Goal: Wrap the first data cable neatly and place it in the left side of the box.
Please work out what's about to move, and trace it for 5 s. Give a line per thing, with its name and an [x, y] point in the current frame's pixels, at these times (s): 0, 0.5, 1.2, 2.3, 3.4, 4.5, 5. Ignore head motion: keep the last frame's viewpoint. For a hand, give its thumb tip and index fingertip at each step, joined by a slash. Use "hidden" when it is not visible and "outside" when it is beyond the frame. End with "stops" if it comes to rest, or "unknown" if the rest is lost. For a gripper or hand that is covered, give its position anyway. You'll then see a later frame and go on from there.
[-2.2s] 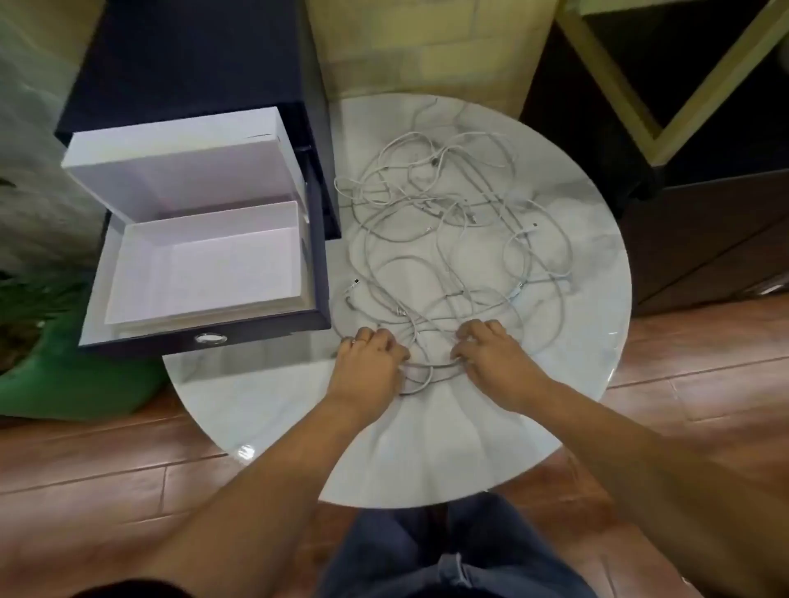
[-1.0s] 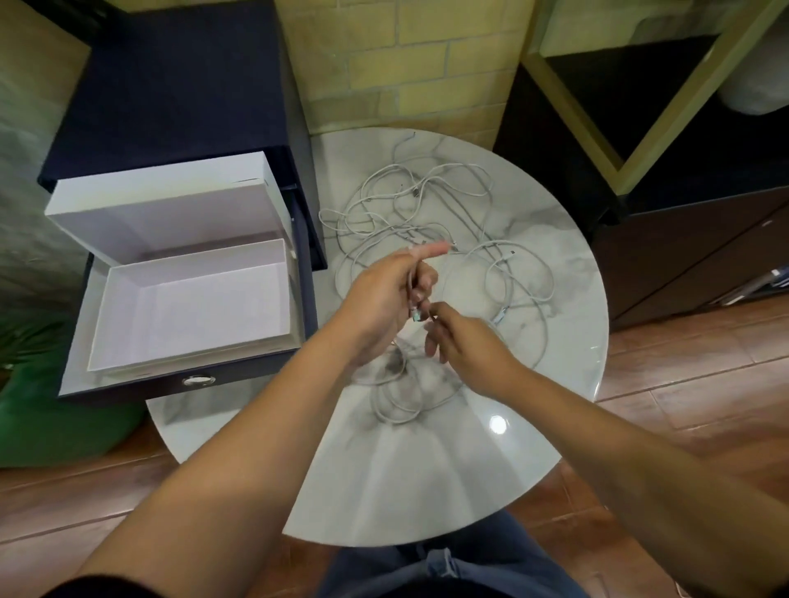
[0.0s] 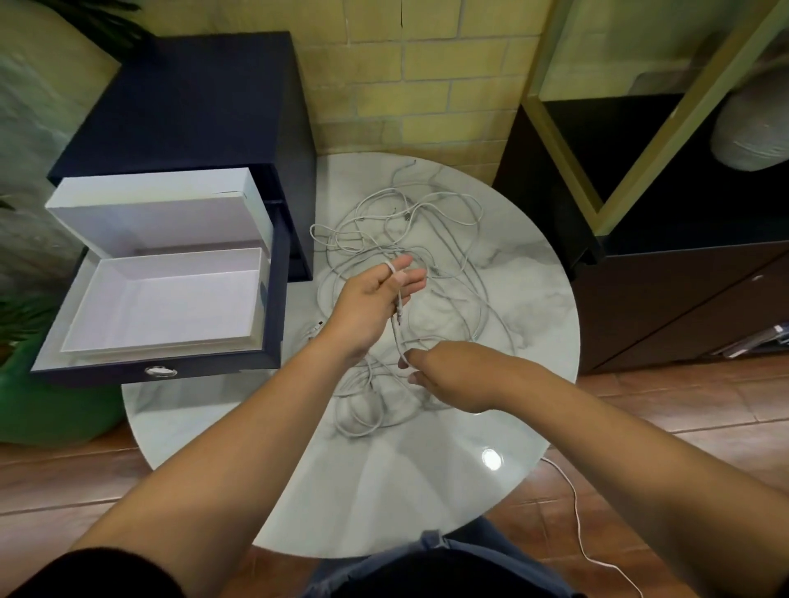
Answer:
white data cable: [398, 323] [420, 296] [398, 268] [420, 264] [396, 244] [391, 279] [395, 271]
left hand: [399, 275]/[410, 259] [409, 298]/[406, 329] [392, 238]/[431, 253] [425, 256]/[430, 227] [396, 217]/[431, 218] [404, 287]/[383, 303] [397, 250]/[412, 281]
right hand: [409, 373]/[404, 364] [441, 281]/[455, 286] [427, 266]/[432, 290] [431, 295]/[439, 302] [420, 254]/[422, 281] [414, 261]/[427, 282] [416, 245]/[416, 253]

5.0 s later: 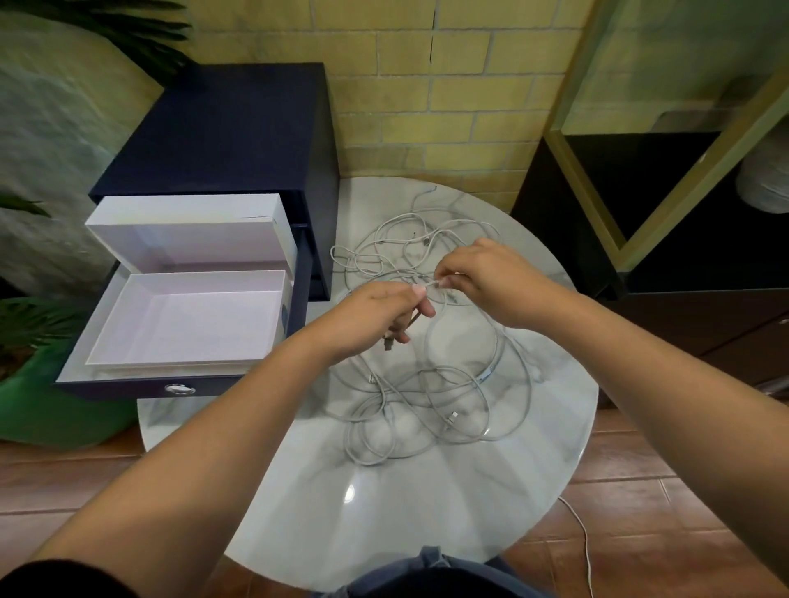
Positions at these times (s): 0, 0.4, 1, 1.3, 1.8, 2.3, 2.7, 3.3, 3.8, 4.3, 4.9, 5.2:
white data cable: [417, 302] [409, 273] [387, 249] [410, 277] [427, 295] [427, 290] [422, 304] [421, 313] [421, 306] [418, 299] [415, 305] [415, 312]
left hand: [421, 283]/[434, 314] [410, 251]/[439, 247] [396, 245]/[395, 219] [409, 289]/[413, 294] [437, 303]/[426, 319] [424, 277]/[418, 306] [424, 258]/[410, 294] [430, 269]/[417, 306] [422, 269]/[423, 283] [406, 257]/[410, 276] [412, 282]/[409, 292] [408, 286]/[414, 297]
right hand: [439, 276]/[437, 284] [440, 283]/[442, 305] [441, 329]/[426, 335] [437, 310]/[429, 318] [467, 288]/[448, 282] [464, 269]/[452, 251] [430, 291]/[420, 265] [429, 307]/[418, 281] [426, 311]/[425, 246] [419, 309]/[425, 268] [433, 306]/[434, 304] [431, 327]/[432, 328]

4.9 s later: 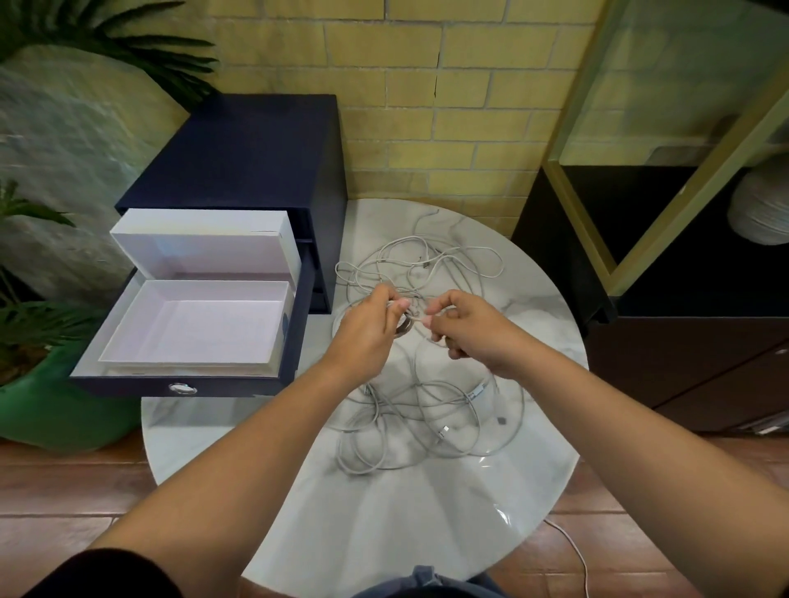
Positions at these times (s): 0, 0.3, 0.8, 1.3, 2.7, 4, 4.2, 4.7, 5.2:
white data cable: [407, 318] [407, 324] [415, 324] [421, 313] [421, 319] [420, 308] [424, 303] [423, 310] [434, 305]
left hand: [404, 296]/[402, 305] [402, 299]/[407, 311] [404, 287]/[410, 313] [414, 281]/[421, 296] [415, 304]/[420, 319] [403, 272]/[408, 302] [401, 274]/[417, 300] [412, 287]/[424, 309] [418, 288]/[423, 306]
right hand: [424, 319]/[425, 317] [421, 339]/[423, 340] [435, 306]/[435, 311] [422, 315]/[411, 305] [434, 315]/[448, 298] [430, 296]/[427, 302] [431, 300]/[433, 294] [429, 301]/[433, 299] [445, 307]/[438, 291]

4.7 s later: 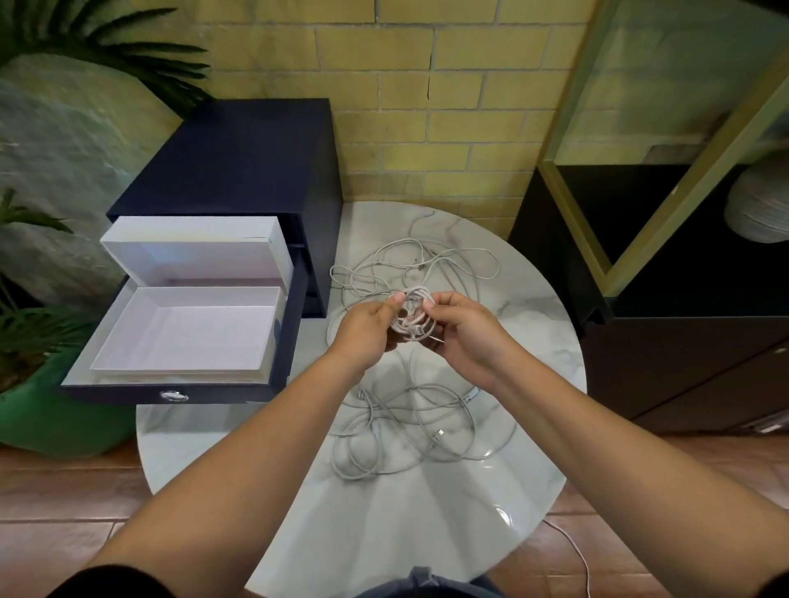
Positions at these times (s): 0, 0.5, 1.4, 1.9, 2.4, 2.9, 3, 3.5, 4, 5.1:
white data cable: [414, 314] [425, 309] [416, 330] [418, 326] [416, 318] [414, 314] [414, 315] [390, 313] [286, 284] [230, 315]
left hand: [402, 291]/[415, 313] [409, 292]/[414, 310] [422, 306]/[424, 325] [406, 283]/[424, 317] [402, 272]/[423, 303] [395, 281]/[421, 299] [399, 280]/[419, 303] [373, 277]/[394, 303] [270, 256]/[283, 275] [222, 287]/[229, 303]
right hand: [420, 305]/[423, 304] [436, 311]/[429, 295] [428, 329]/[409, 303] [435, 309]/[427, 309] [426, 327]/[423, 303] [409, 342]/[418, 297] [408, 345]/[419, 300] [399, 307]/[389, 301] [286, 292]/[288, 284] [232, 332]/[219, 314]

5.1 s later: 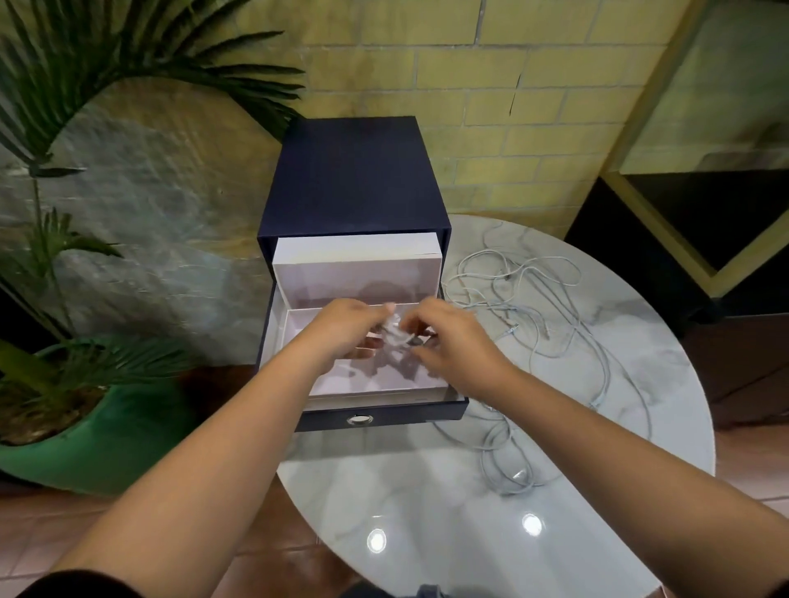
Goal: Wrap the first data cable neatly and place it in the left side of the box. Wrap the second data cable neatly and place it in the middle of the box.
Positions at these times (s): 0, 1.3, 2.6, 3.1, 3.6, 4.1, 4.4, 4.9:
white data cable: [397, 333] [409, 343] [417, 343] stops
white data cable: hidden hidden [577, 394] [575, 412] [636, 369] [631, 235] [641, 229] [616, 271]
left hand: [392, 305]/[391, 321] [388, 352]/[397, 324] [551, 393]/[555, 392] [544, 429]/[553, 425] [572, 400]/[568, 398] [578, 292]/[593, 293] [552, 296]/[544, 299] [605, 331]/[590, 329]
right hand: [412, 350]/[402, 332] [430, 358]/[420, 313] [598, 391]/[597, 388] [612, 422]/[586, 389] [632, 328]/[618, 323] [678, 267]/[659, 265] [682, 255]/[664, 248] [623, 249]/[633, 245]

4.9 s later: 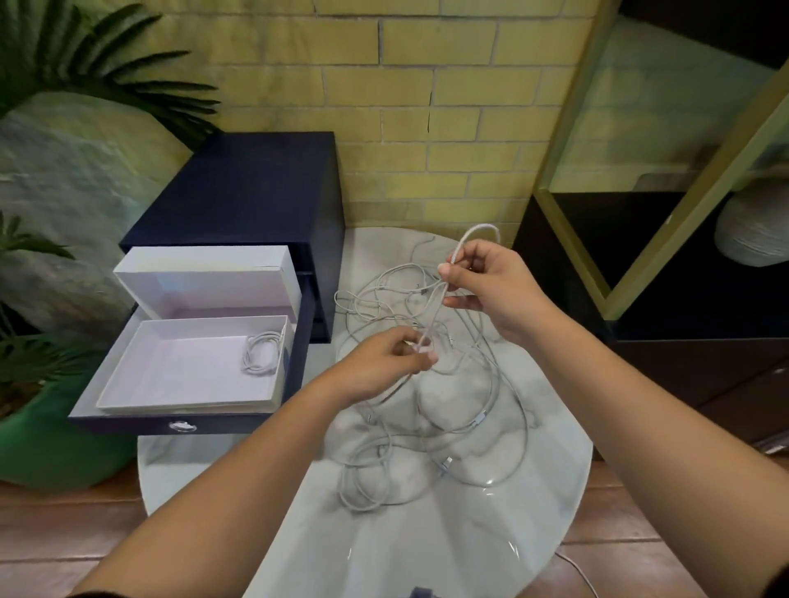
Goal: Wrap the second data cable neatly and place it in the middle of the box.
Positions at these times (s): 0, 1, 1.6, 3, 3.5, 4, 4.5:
white data cable: [441, 290] [437, 284] [441, 244] [433, 320] [402, 359] [428, 345] [435, 300]
left hand: [434, 350]/[430, 348] [415, 324]/[405, 342] [407, 297]/[421, 313] [424, 276]/[448, 306] [419, 300]/[438, 302] [412, 331]/[424, 338] [411, 323]/[429, 338]
right hand: [438, 268]/[447, 264] [460, 273]/[460, 263] [511, 236]/[496, 237] [430, 323]/[445, 336] [408, 385]/[410, 386] [444, 337]/[443, 343] [461, 277]/[460, 278]

